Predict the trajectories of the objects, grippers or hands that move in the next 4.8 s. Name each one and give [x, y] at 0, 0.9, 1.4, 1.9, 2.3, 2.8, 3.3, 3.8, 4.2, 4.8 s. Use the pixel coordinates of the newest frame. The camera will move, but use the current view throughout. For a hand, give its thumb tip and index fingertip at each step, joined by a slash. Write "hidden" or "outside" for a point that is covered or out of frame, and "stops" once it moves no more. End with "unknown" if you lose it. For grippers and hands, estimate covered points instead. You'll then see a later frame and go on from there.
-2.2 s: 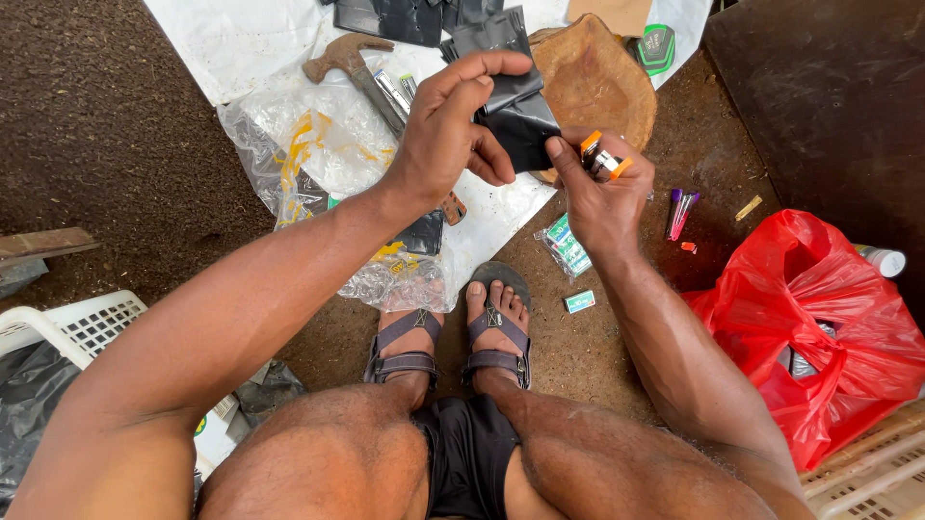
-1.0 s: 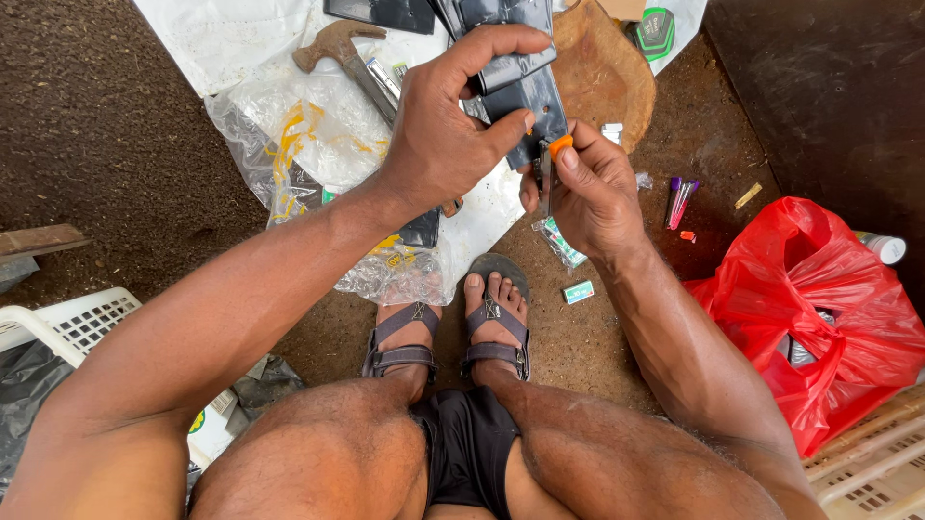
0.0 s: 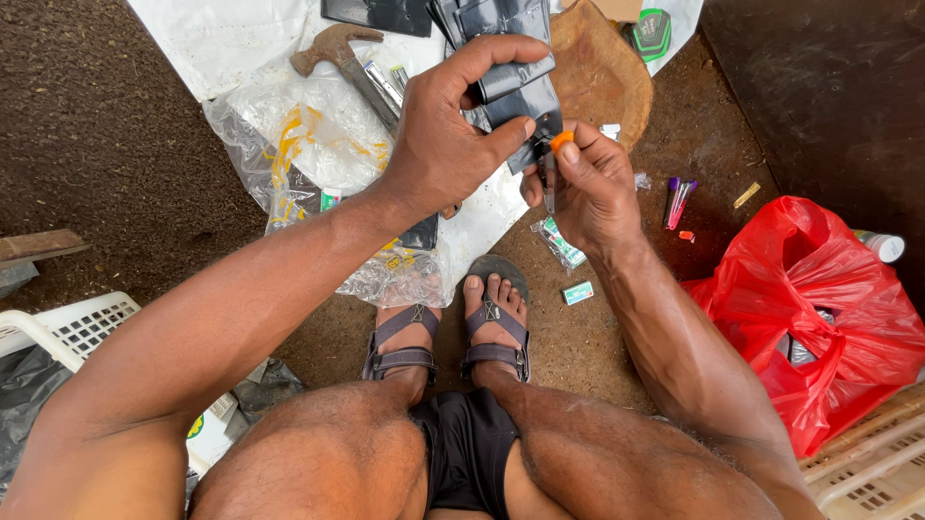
bundle of black plastic bags: [512, 78] [510, 80] [502, 72] [506, 74] [510, 83] [502, 72] [493, 83] [492, 70] [496, 65] [507, 75]
orange and metal stapler: [552, 165] [562, 158] [546, 175] [535, 176] [585, 153] [590, 143] [600, 148] [584, 139] [537, 174] [539, 168]
left hand: [529, 120]/[544, 56] [526, 122]/[541, 59] [521, 114]/[528, 44] [520, 115]/[534, 50] [500, 117]/[536, 58] [496, 68]/[507, 71] [462, 72]/[506, 54] [512, 109]/[512, 41] [516, 103]/[516, 36] [524, 111]/[529, 48]
right hand: [567, 146]/[542, 141] [571, 138]/[559, 140] [562, 160]/[531, 143] [545, 161]/[522, 151] [551, 162]/[540, 136] [524, 141]/[549, 134] [544, 136]/[551, 138] [549, 133]/[550, 155] [563, 151]/[525, 142] [559, 137]/[531, 143]

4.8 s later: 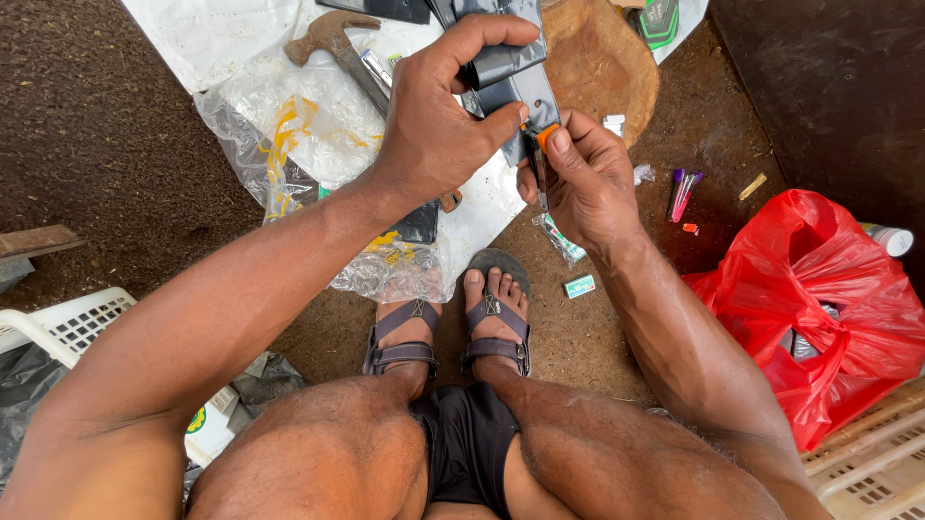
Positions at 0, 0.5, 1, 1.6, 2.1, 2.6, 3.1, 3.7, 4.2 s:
bundle of black plastic bags: [509, 65] [508, 70] [504, 69] [501, 67] [507, 66] [506, 66] [510, 59] [497, 80] [501, 86]
orange and metal stapler: [541, 162] [547, 161] [557, 154] [557, 160] [534, 171] [544, 171] [595, 137] [598, 140] [607, 129]
left hand: [526, 103]/[531, 37] [526, 112]/[533, 46] [524, 111]/[530, 42] [520, 108]/[522, 37] [526, 108]/[531, 39] [521, 108]/[531, 45] [504, 71]/[526, 66] [470, 67]/[510, 56] [481, 59]/[516, 55]
right hand: [561, 130]/[533, 135] [565, 131]/[539, 133] [578, 125]/[550, 127] [582, 132]/[546, 136] [551, 145]/[523, 146] [560, 155]/[532, 149] [528, 144]/[552, 119] [546, 130]/[552, 124] [564, 117]/[561, 131]

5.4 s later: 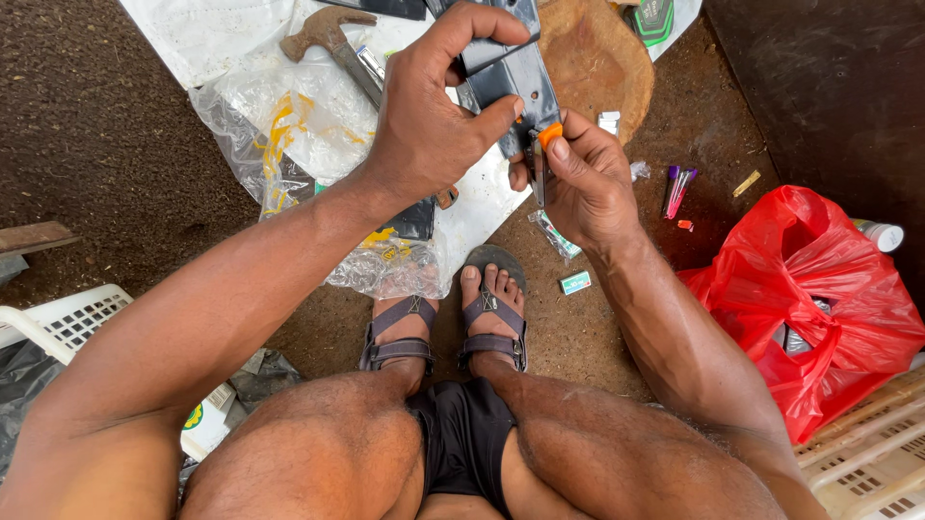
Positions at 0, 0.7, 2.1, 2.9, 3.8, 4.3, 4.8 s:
bundle of black plastic bags: [503, 61] [506, 66] [508, 65] [508, 68] [505, 57] [497, 80] [492, 57]
orange and metal stapler: [542, 159] [541, 156] [537, 166] [533, 165] [587, 137] [595, 134] [579, 129]
left hand: [517, 99]/[515, 48] [522, 105]/[525, 50] [523, 101]/[524, 44] [525, 104]/[523, 49] [493, 60]/[489, 7] [472, 69]/[513, 48] [513, 103]/[509, 21]
right hand: [556, 142]/[526, 124] [552, 137]/[532, 133] [548, 150]/[524, 138] [539, 151]/[523, 141] [522, 133]/[540, 133] [546, 123]/[553, 122] [574, 120]/[547, 108]

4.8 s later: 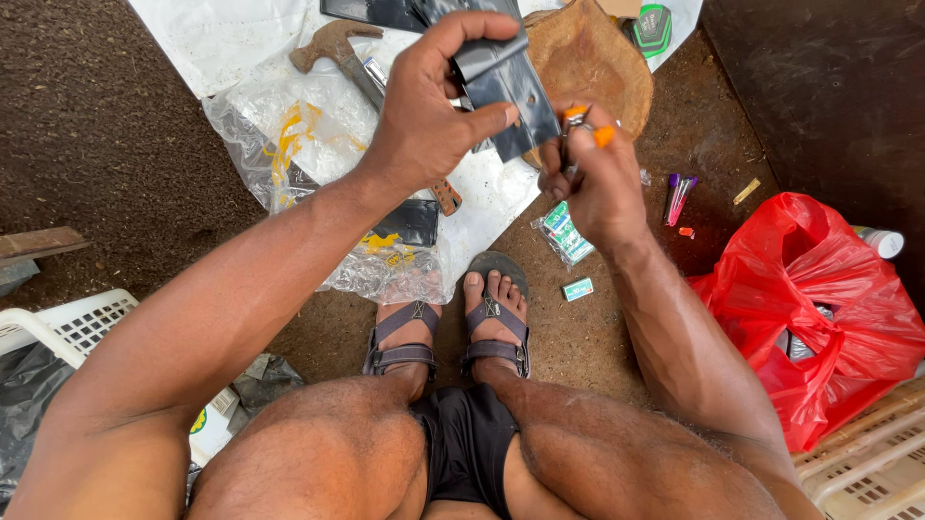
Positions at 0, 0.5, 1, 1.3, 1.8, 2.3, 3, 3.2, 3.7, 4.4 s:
orange and metal stapler: [581, 136] [540, 164] [544, 166] [548, 162] [548, 159] [569, 152] [562, 151] [562, 155] [538, 171] [581, 154]
left hand: [517, 111]/[513, 32] [518, 103]/[513, 33] [514, 96]/[511, 32] [524, 108]/[526, 49] [528, 112]/[526, 50] [519, 117]/[523, 44] [522, 119]/[532, 47] [524, 116]/[527, 43] [527, 109]/[527, 43] [496, 122]/[521, 48]
right hand: [576, 127]/[550, 115] [558, 144]/[527, 132] [560, 146]/[534, 143] [564, 139]/[536, 136] [560, 133]/[538, 135] [584, 125]/[555, 124] [571, 124]/[558, 132] [578, 132]/[548, 128] [546, 148]/[523, 142] [585, 142]/[542, 120]

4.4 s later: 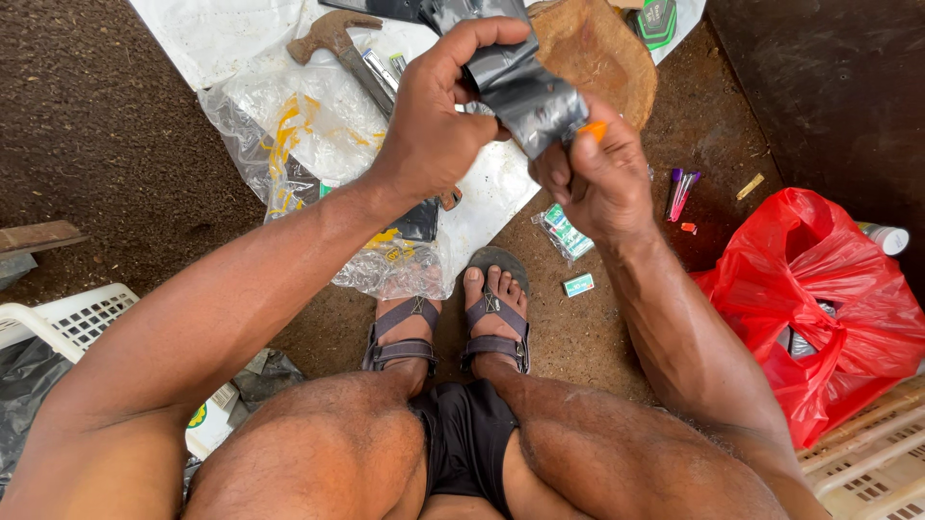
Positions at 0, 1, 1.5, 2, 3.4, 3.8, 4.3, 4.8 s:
orange and metal stapler: [582, 147] [599, 135] [590, 133] [547, 164] [565, 151] stops
left hand: [496, 115]/[522, 39] [465, 48]/[506, 20] [522, 106]/[511, 28] [521, 99]/[511, 26] [529, 112]/[527, 41] [532, 112]/[532, 43] [528, 113]/[528, 42] [530, 117]/[533, 48]
right hand: [587, 135]/[543, 112] [548, 124]/[559, 125] [561, 129]/[556, 128] [568, 142]/[534, 130] [585, 120]/[551, 122] [581, 115]/[559, 122] [593, 120]/[554, 112] [579, 117]/[563, 126]

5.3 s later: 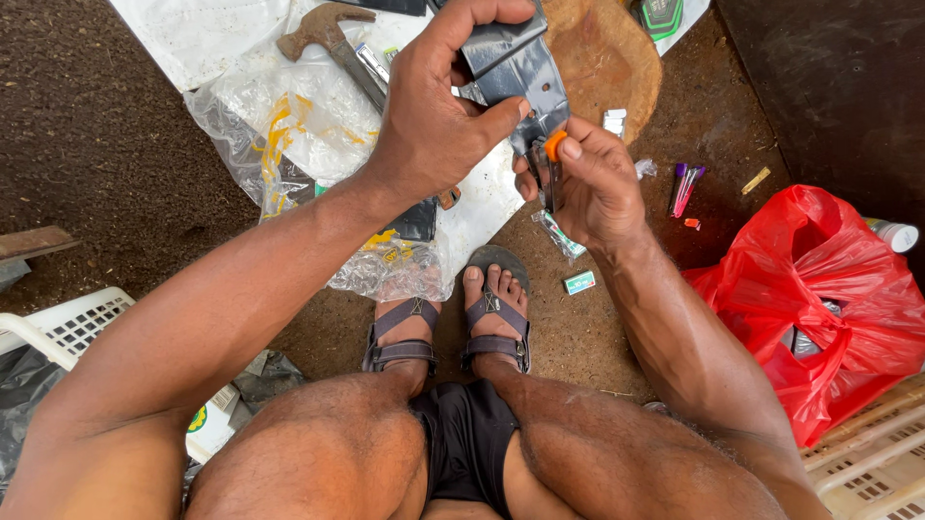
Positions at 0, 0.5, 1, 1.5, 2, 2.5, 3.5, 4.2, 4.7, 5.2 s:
bundle of black plastic bags: [512, 52] [512, 61] [500, 59] [488, 79] [489, 64] [480, 31] [494, 49] stops
orange and metal stapler: [546, 168] [535, 167] [595, 134] [588, 137] [593, 126] [563, 139] [542, 147] [558, 142] stops
left hand: [529, 98]/[520, 28] [528, 103]/[525, 32] [497, 116]/[516, 38] [466, 58]/outside [491, 88]/[508, 55] [508, 90]/outside [518, 101]/[519, 18] [515, 105]/[515, 25] stops
right hand: [569, 141]/[531, 129] [545, 141]/[523, 134] [560, 151]/[543, 122] [530, 131]/[542, 140] [543, 109]/[560, 124] [595, 116]/[540, 128] [555, 127]/[535, 121] [573, 120]/[547, 112] [566, 117]/[556, 116] [575, 125]/[548, 114]

